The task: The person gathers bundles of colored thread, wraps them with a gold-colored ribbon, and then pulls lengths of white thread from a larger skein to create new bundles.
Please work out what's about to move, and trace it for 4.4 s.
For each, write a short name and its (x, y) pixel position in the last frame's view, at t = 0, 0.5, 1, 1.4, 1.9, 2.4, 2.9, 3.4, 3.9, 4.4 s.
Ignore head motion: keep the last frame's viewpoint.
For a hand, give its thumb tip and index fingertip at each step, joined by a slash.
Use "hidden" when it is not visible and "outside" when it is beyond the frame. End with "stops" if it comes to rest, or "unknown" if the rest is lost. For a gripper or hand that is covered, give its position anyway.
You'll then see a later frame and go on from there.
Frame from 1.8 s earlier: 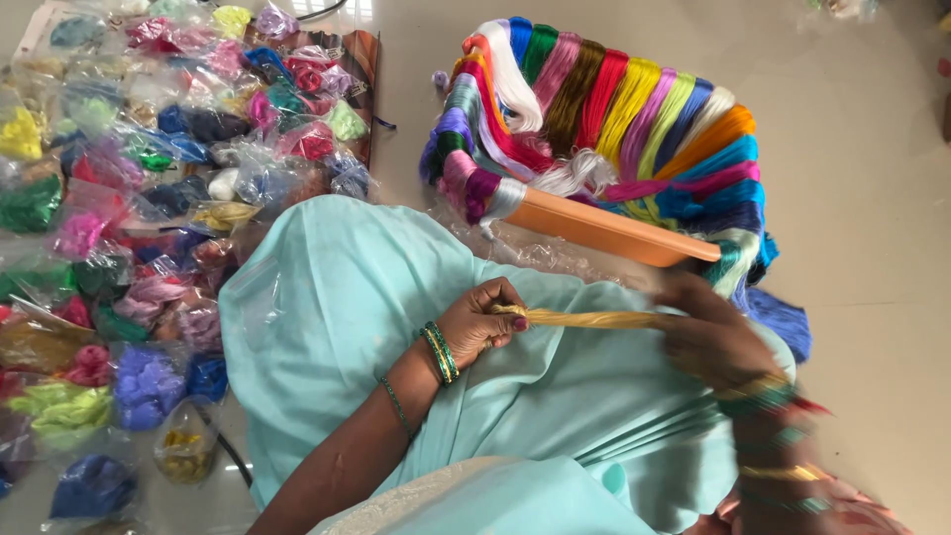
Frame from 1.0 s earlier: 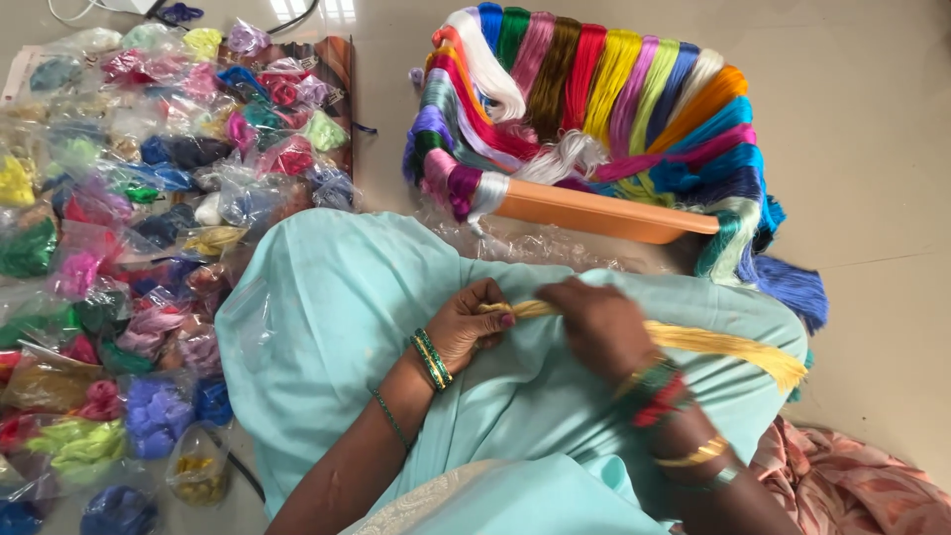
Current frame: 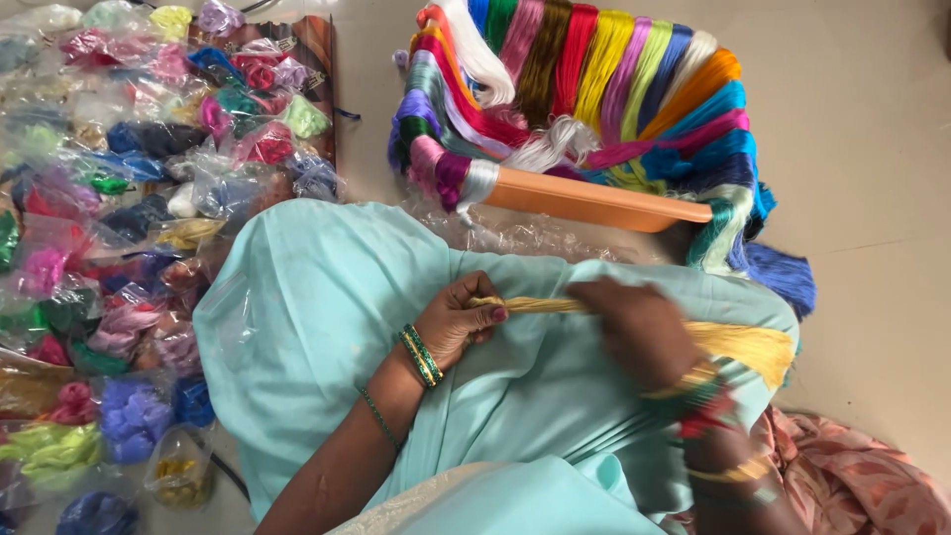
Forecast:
golden thread bundle: (692, 336) (639, 335) (599, 302) (625, 335) (698, 341) (634, 339) (679, 336) (632, 330) (702, 333) (638, 332)
right hand: (604, 319)/(569, 286) (810, 341)/(800, 293) (632, 314)/(603, 287) (801, 393)/(801, 335) (535, 307)/(539, 288) (839, 386)/(845, 372) (592, 294)/(568, 279) (842, 366)/(835, 317) (549, 298)/(543, 274) (843, 347)/(844, 326)

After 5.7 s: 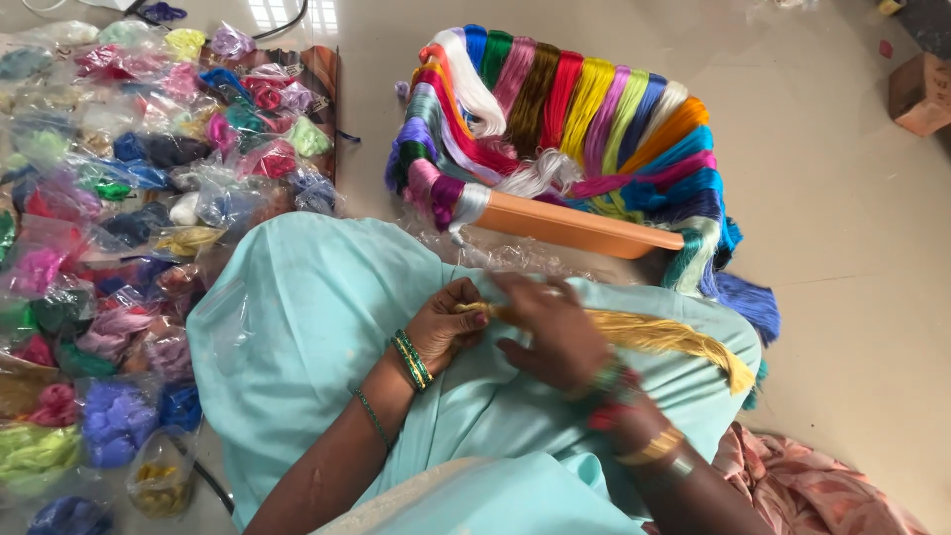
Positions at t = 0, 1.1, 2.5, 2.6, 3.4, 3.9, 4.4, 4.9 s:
golden thread bundle: (624, 328) (628, 341) (623, 342) (608, 346) (525, 309) (533, 321) (541, 309) (538, 322)
left hand: (484, 314)/(473, 307) (484, 316)/(469, 312) (493, 323)/(482, 316) (492, 324)/(481, 315) (417, 297)/(400, 293) (519, 299)/(502, 218) (530, 282)/(534, 307) (540, 334)/(558, 344)
right hand: (505, 341)/(494, 271) (545, 312)/(514, 290) (787, 367)/(783, 360) (809, 384)/(804, 365) (649, 332)/(630, 333) (632, 349)/(623, 332) (578, 376)/(563, 362) (552, 292)/(544, 283)

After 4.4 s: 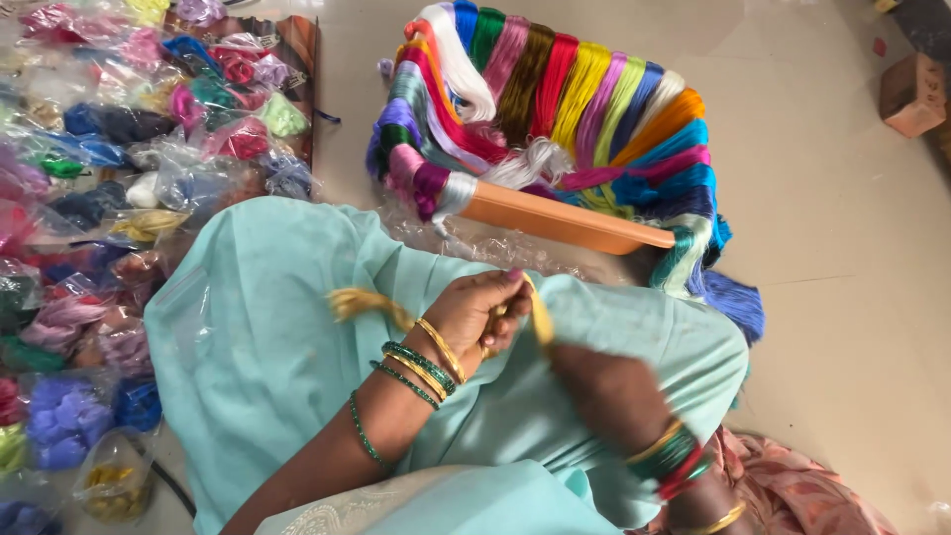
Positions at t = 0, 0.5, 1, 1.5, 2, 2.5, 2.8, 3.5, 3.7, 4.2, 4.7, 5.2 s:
golden thread bundle: (533, 305) (531, 321) (503, 302) (495, 317) (490, 317) (484, 305) (486, 315) (501, 318) (506, 329) (489, 320) (527, 328) (523, 315)
left hand: (523, 277)/(526, 302) (533, 334)/(550, 343) (500, 304)/(518, 318) (500, 330)/(512, 313) (511, 346)/(496, 315) (504, 356)/(482, 320) (500, 338)/(490, 286) (500, 330)/(495, 320) (502, 331)/(508, 331) (497, 327)/(486, 316) (491, 332)/(481, 323) (482, 343)/(480, 309)
right hand: (569, 375)/(554, 359) (547, 289)/(538, 279) (520, 334)/(509, 308) (526, 352)/(512, 328) (515, 358)/(516, 336) (505, 360)/(482, 325) (508, 343)/(495, 312) (517, 330)/(528, 318) (519, 329)/(527, 318) (505, 339)/(501, 328) (600, 322)/(596, 314) (592, 331)/(571, 294)

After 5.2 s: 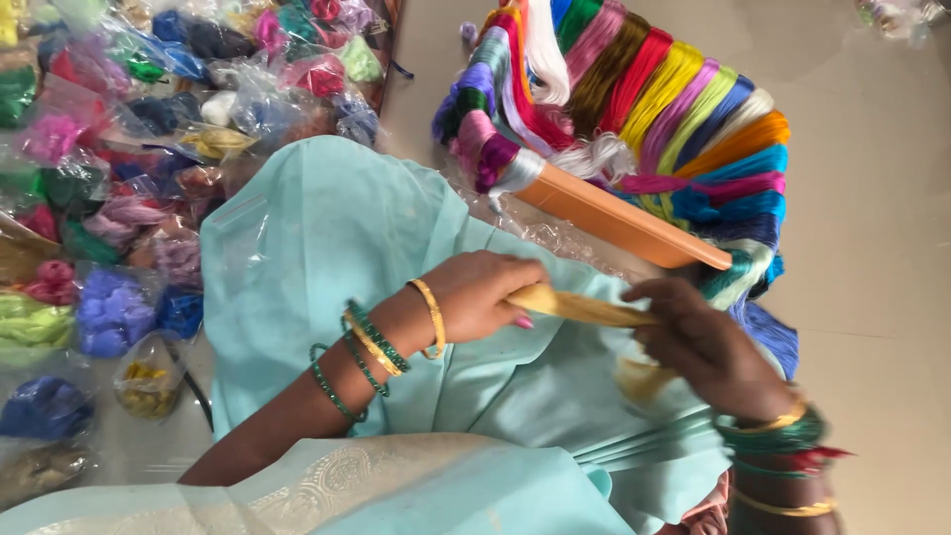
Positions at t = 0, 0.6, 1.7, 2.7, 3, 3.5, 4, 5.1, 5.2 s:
golden thread bundle: (580, 308) (575, 331) (535, 310) (524, 279) (529, 290) (513, 286) (513, 287) (502, 304) (501, 304)
left hand: (536, 325)/(539, 292) (480, 309)/(480, 301) (547, 314)/(555, 324) (516, 288)/(537, 296) (530, 310)/(545, 315) (513, 312)/(513, 308) (500, 292)/(501, 279) (498, 290)/(505, 295) (493, 290)/(503, 292)
right hand: (645, 339)/(631, 297) (662, 372)/(656, 354) (555, 423)/(533, 394) (545, 313)/(543, 274) (544, 318)/(546, 284) (522, 325)/(512, 291) (525, 313)/(526, 287) stops

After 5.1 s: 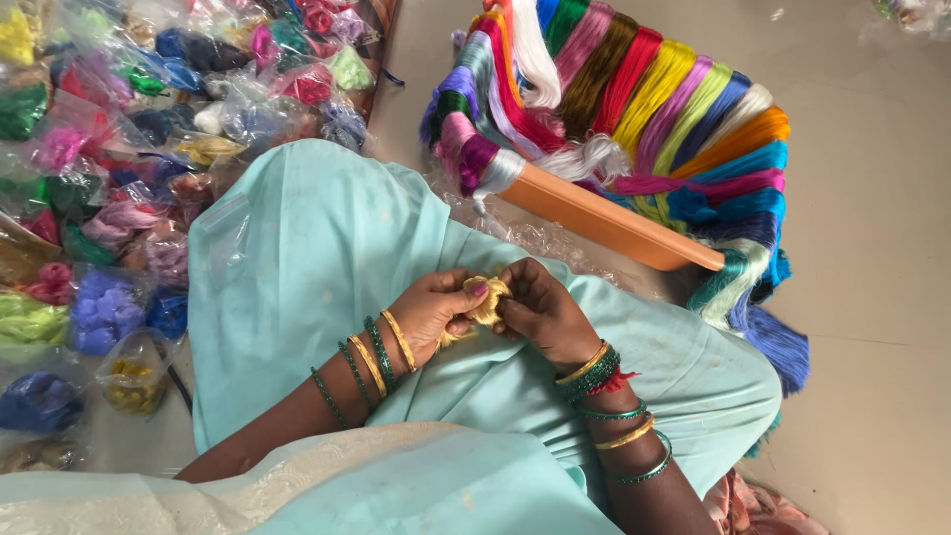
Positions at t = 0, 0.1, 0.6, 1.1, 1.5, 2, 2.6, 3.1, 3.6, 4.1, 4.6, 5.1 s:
golden thread bundle: (484, 300) (484, 300) (493, 299) (495, 295) (505, 281) (533, 268) (475, 285) (579, 210) hidden hidden hidden hidden
small clear plastic bag: hidden hidden hidden hidden hidden hidden hidden hidden (536, 251) (529, 224) (540, 224) (525, 227)
left hand: (480, 286)/(490, 292) (476, 286)/(487, 289) (490, 286)/(488, 272) (487, 297)/(489, 262) (482, 295)/(485, 275) (480, 282)/(479, 288) (454, 199)/(466, 206) (575, 266)/(581, 217) (522, 283)/(495, 288) (487, 217)/(477, 188) (506, 212)/(494, 216) (530, 233)/(502, 234)
right hand: (501, 304)/(501, 287) (502, 302)/(503, 283) (499, 312)/(509, 281) (520, 311)/(522, 283) (552, 285)/(534, 269) (596, 258)/(589, 254) (501, 310)/(487, 297) (586, 200)/(588, 193) (573, 261)/(574, 250) (567, 224)/(567, 227) (584, 223)/(583, 219) (544, 252)/(542, 231)

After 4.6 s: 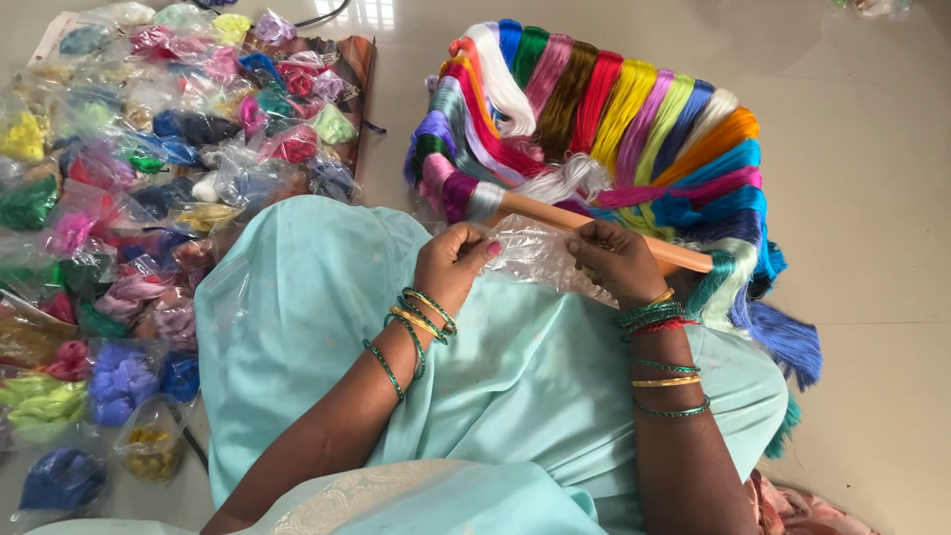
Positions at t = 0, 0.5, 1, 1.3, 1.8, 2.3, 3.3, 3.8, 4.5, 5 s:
golden thread bundle: hidden hidden (555, 263) (520, 249) (529, 263) (523, 257) (508, 238) (495, 234) (494, 280) (501, 302)
small clear plastic bag: (532, 253) (516, 259) (519, 254) (511, 260) (520, 257) (521, 257) (509, 244) (497, 237) (511, 267) (505, 294)
left hand: (498, 246)/(487, 252) (521, 265)/(495, 269) (503, 245)/(496, 238) (493, 240)/(491, 230) (508, 249)/(504, 244) (503, 255)/(503, 242) (492, 233)/(485, 228) (538, 285)/(536, 276) (501, 274)/(512, 235) (484, 261)/(487, 259)
right hand: (573, 248)/(573, 243) (537, 282)/(532, 263) (560, 258)/(570, 237) (526, 257)/(533, 238) (532, 277)/(524, 248) (534, 268)/(541, 244) (535, 271)/(519, 254) (522, 301)/(523, 290) (534, 269)/(544, 260) (542, 266)/(534, 257)

